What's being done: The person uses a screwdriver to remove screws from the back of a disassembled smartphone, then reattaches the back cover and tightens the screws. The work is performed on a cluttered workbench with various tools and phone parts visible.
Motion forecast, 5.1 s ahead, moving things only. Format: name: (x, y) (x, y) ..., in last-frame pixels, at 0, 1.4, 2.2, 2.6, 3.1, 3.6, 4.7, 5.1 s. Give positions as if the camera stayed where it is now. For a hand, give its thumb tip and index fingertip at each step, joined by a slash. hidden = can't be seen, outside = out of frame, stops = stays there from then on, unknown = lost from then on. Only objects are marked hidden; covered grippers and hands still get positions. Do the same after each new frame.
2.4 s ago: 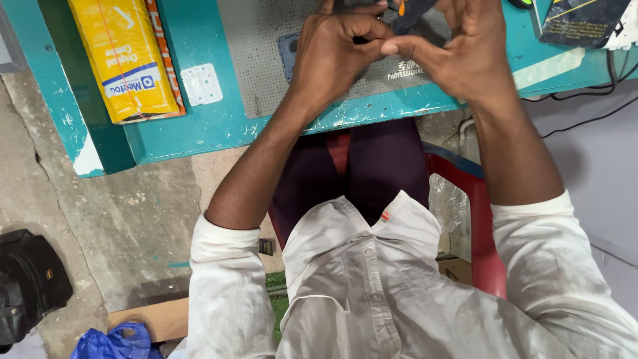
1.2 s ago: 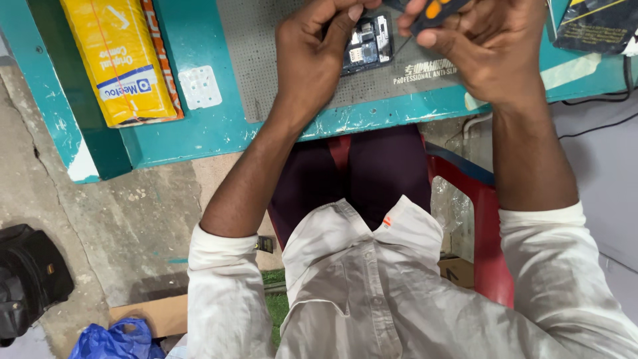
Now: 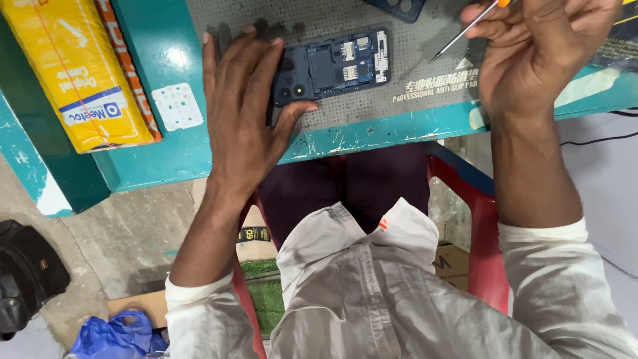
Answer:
black and orange screwdriver: (493, 6) (433, 110) (503, 15) (500, 15) (506, 23) (507, 39) (476, 22) (476, 22)
opened dark blue phone: (331, 67) (344, 79) stops
left hand: (321, 110)/(278, 43) (320, 127)/(315, 118) (292, 99)/(297, 77) (333, 125)/(289, 53) (323, 112)/(295, 54) (321, 109)/(297, 54) (320, 114)/(303, 63) (318, 113)/(303, 64)
right hand: outside (407, 117)/(440, 86) (455, 33)/(529, 8) (455, 15)/outside (465, 26)/(602, 5) (465, 33)/(609, 39) (440, 30)/(555, 5) (444, 24)/outside

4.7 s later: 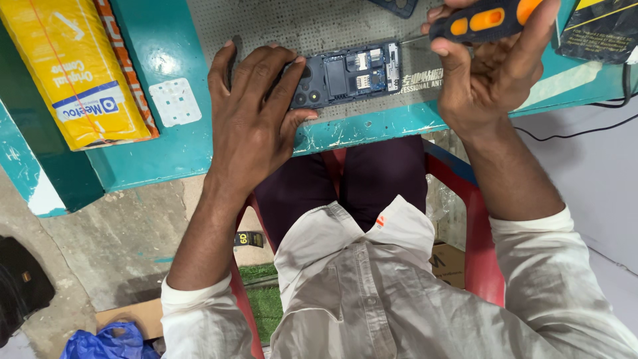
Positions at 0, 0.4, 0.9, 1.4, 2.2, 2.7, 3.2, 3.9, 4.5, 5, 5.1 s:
black and orange screwdriver: (474, 24) (474, 24) (468, 28) (433, 26) (433, 25) (429, 13) (425, 9) (421, 3) stops
opened dark blue phone: (343, 76) (343, 75) (343, 74) (341, 75) (371, 73) (368, 69) (362, 67) (355, 61) (349, 60) stops
left hand: (319, 115)/(302, 64) (317, 113)/(302, 65) (319, 111)/(303, 65) (318, 113)/(301, 67) (391, 30)/(401, 39) (399, 25)/(389, 36) (397, 15)/(385, 28) (395, 9)/(388, 18) outside/(350, 17) outside/(356, 8) outside/(353, 12)
right hand: (438, 32)/(551, 9) (441, 26)/outside (440, 37)/(530, 6) (412, 48)/(453, 14) (408, 53)/(450, 9) (430, 23)/(447, 23) (407, 30)/(434, 14) (428, 18)/(454, 30) (433, 13)/(451, 27) (418, 11)/(435, 14) (425, 13)/(444, 13)

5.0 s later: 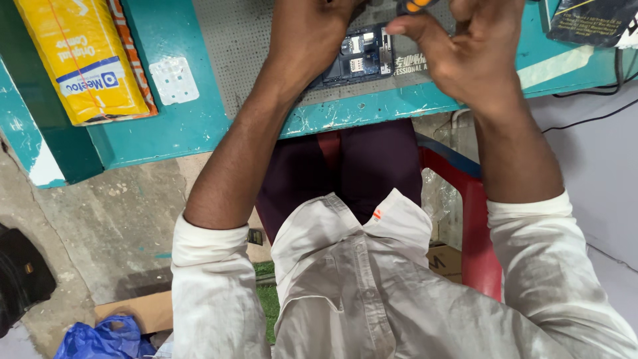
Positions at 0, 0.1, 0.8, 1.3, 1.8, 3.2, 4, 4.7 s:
black and orange screwdriver: (414, 5) (415, 4) (417, 3) (413, 3) (417, 1) outside outside outside
opened dark blue phone: (346, 59) (345, 58) (345, 58) (347, 58) (346, 57) (359, 63) (347, 66) (346, 61)
left hand: outside/(357, 9) outside/(354, 13) outside/(357, 12) outside/(358, 12) outside/(358, 10) outside (333, 91)/(311, 41) (330, 102)/(307, 56)
right hand: (416, 10)/(432, 13) (422, 13)/(440, 12) (425, 16)/(437, 20) (420, 16)/(433, 21) (429, 13)/(443, 19) (419, 22)/outside (431, 12)/outside (427, 11)/outside

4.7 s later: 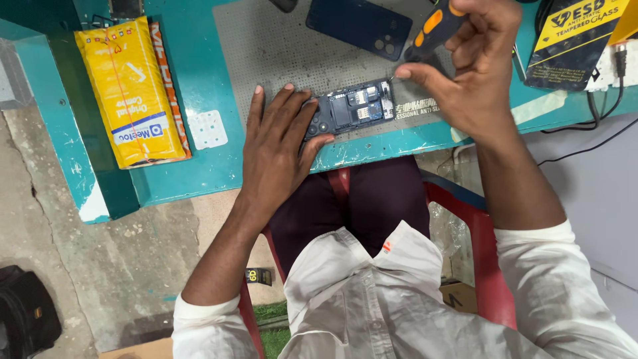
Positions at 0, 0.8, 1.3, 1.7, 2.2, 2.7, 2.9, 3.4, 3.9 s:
black and orange screwdriver: (432, 29) (428, 34) (421, 38) (422, 44) (428, 43) (428, 48) (428, 40) (420, 45) (429, 38)
right hand: (407, 70)/(460, 5) (405, 61)/(457, 16) (401, 67)/(447, 23) (402, 70)/(437, 28) (411, 66)/(450, 20) (401, 71)/(444, 22) (400, 69)/(444, 16) (409, 67)/(442, 26) (413, 59)/outside

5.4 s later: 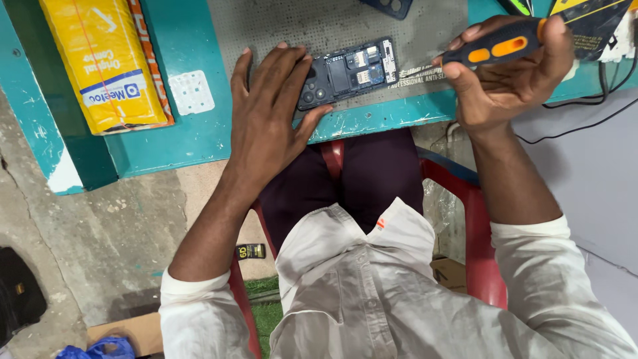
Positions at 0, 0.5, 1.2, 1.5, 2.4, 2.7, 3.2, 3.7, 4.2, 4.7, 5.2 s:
black and orange screwdriver: (486, 50) (470, 56) (427, 55) (431, 55) (434, 44) (431, 46) (434, 41) (431, 35) (428, 32) (434, 38) (440, 47)
opened dark blue phone: (346, 74) (345, 73) (343, 72) (344, 71) (305, 78) (301, 72) (295, 72) (295, 69) (294, 70) (294, 69) (298, 74)
left hand: (329, 112)/(306, 61) (329, 111)/(305, 62) (326, 109)/(303, 61) (327, 107)/(304, 61) (395, 77)/(405, 67) (393, 67)/(397, 70) (399, 68)/(397, 64) (397, 63)/(406, 59) (401, 62)/(400, 55) (400, 65)/(402, 57) (405, 68)/(404, 58)
right hand: (446, 64)/(555, 31) (429, 70)/(525, 39) (392, 76)/(437, 39) (393, 73)/(444, 34) (411, 69)/(453, 22) (398, 74)/(450, 28) (407, 69)/(458, 20) (422, 50)/(450, 16) (423, 40)/(445, 7) (405, 63)/(456, 23) (399, 74)/(462, 29)

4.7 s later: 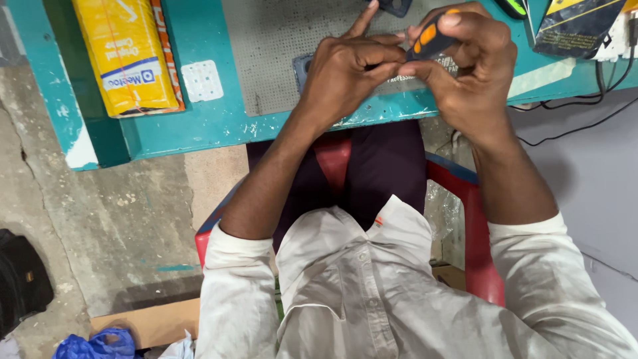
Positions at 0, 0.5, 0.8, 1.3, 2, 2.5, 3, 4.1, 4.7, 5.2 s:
right hand: (405, 63)/(448, 22) (398, 73)/(451, 25) (417, 58)/(440, 24) (404, 58)/(439, 12) (405, 58)/(430, 25) (397, 70)/(432, 23) (402, 69)/(431, 26) (410, 66)/(440, 28) (400, 72)/(437, 28) (414, 66)/(442, 25)

